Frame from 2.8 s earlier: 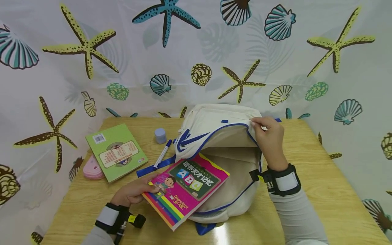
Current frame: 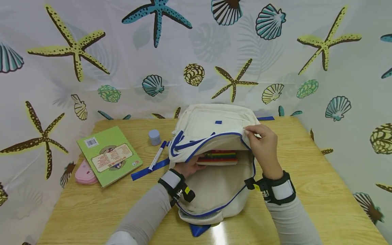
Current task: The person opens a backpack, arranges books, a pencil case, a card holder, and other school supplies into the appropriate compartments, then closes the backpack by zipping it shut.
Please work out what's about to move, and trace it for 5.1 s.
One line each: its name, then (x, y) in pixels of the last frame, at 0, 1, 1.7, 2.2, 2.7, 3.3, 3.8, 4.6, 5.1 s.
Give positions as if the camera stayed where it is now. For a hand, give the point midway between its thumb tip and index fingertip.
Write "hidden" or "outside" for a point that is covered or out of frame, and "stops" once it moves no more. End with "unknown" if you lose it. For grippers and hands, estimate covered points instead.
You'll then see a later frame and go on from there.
white backpack with blue trim: (213, 163) (210, 164) (205, 164) (202, 164) stops
pink ABC book: (217, 157) (211, 163) (199, 165) stops
green book: (110, 156) (110, 156) (110, 156) (110, 156) (111, 156) (112, 157) (114, 157) (114, 160) (110, 169)
left hand: (206, 150) (202, 164) (145, 162) (97, 168) unknown
right hand: (243, 129) (236, 132) (225, 137) (220, 137) (217, 138) stops

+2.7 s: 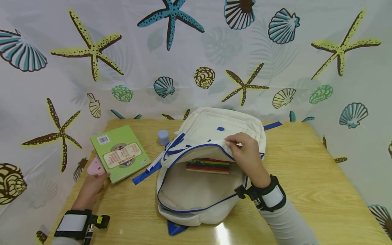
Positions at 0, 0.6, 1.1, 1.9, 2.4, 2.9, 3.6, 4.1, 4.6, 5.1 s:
green book: (121, 154) (122, 155) (124, 155) (124, 158) (120, 166) (126, 178) (131, 199) (157, 200) (175, 194) (186, 184)

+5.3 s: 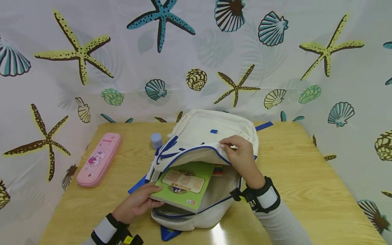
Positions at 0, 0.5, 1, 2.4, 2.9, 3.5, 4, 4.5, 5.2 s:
green book: (186, 184) (191, 177) (196, 175) (203, 171) (203, 171) hidden hidden hidden hidden
left hand: (166, 181) (177, 171) (182, 165) (186, 168) (185, 171) (161, 177) (155, 163) (161, 159) (170, 166)
right hand: (221, 142) (221, 144) (222, 144) (222, 149) (222, 150) (222, 167) (221, 191) (222, 203) (241, 197)

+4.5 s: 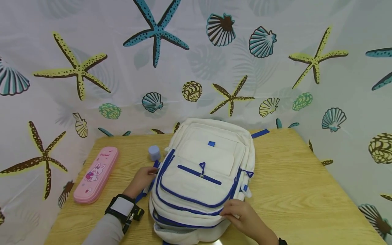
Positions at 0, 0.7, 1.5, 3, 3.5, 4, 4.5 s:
white backpack with blue trim: (202, 180) (208, 179) stops
left hand: (159, 170) (168, 177) (172, 173) (180, 163) (178, 165) (178, 166) (175, 175)
right hand: (221, 212) (241, 206) stops

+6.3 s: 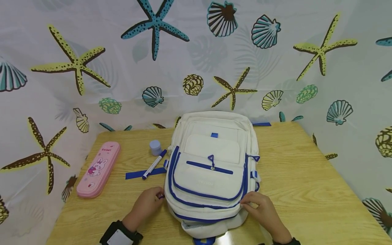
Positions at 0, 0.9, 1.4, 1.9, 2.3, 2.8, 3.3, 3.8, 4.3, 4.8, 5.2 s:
left hand: (168, 194) (169, 208) (171, 212) (176, 219) (179, 222) (184, 225) (191, 226) (193, 225) (200, 225) (202, 222) (200, 215)
right hand: (240, 200) (239, 200) (239, 201) (238, 201) (238, 201) (237, 201) (237, 201) (237, 202) (237, 202) (232, 206) (206, 217)

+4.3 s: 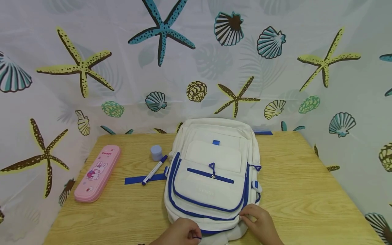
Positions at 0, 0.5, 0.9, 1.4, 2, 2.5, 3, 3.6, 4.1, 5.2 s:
left hand: (201, 235) (203, 232) (201, 225) (200, 221) (201, 225) (193, 224) (192, 220) stops
right hand: (239, 212) (234, 215) (207, 227) (197, 226) (198, 225) (196, 226) (202, 228) (209, 229) (215, 227) (231, 228)

